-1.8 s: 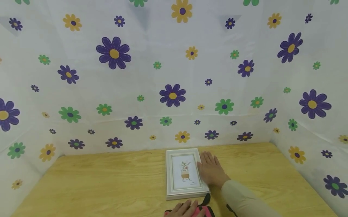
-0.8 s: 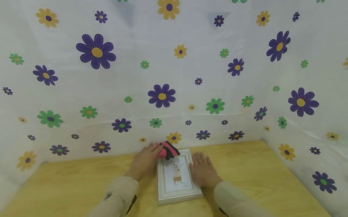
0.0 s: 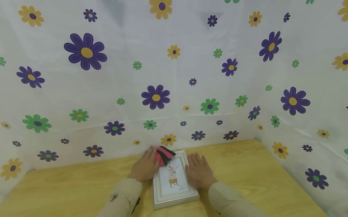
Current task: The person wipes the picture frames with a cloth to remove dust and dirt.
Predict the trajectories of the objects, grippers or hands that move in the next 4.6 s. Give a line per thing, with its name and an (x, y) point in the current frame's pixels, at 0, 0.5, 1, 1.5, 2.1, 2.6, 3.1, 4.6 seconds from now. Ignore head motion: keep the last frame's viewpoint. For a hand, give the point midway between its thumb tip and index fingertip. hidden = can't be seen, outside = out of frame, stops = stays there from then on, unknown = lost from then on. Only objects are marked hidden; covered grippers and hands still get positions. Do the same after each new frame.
pink cloth with black trim: (159, 157) (158, 161) (154, 162) (155, 159) (154, 157) (153, 157) (151, 161) (153, 171)
left hand: (154, 150) (152, 154) (149, 153) (149, 154) (149, 151) (147, 152) (146, 155) (149, 163)

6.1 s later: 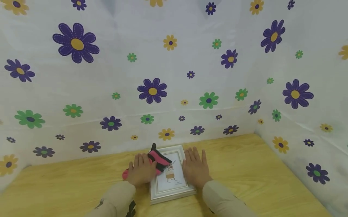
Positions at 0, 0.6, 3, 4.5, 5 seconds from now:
pink cloth with black trim: (149, 165) (147, 160) (147, 184) (145, 154) (147, 162)
left hand: (145, 154) (142, 152) (145, 173) (144, 152) (144, 156)

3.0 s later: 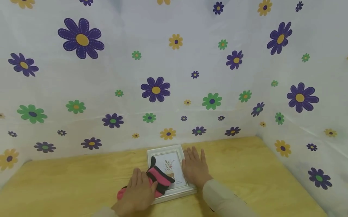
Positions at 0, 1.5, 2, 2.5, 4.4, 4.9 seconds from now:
pink cloth with black trim: (147, 183) (146, 153) (148, 161) (148, 166) (147, 156) (149, 158)
left hand: (146, 172) (145, 151) (145, 155) (144, 155) (146, 149) (146, 152)

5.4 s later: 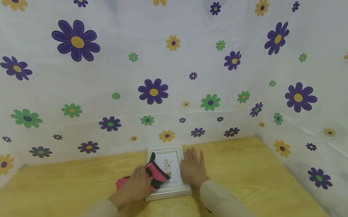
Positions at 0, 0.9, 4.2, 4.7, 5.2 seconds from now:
pink cloth with black trim: (148, 172) (150, 197) (171, 198) (176, 196) (180, 194)

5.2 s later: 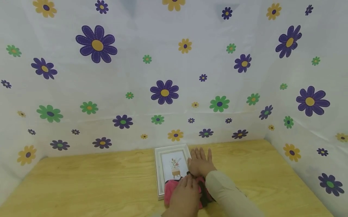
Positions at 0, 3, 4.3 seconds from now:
pink cloth with black trim: (187, 191) hidden (177, 188)
right hand: (185, 151) (185, 151) (197, 141)

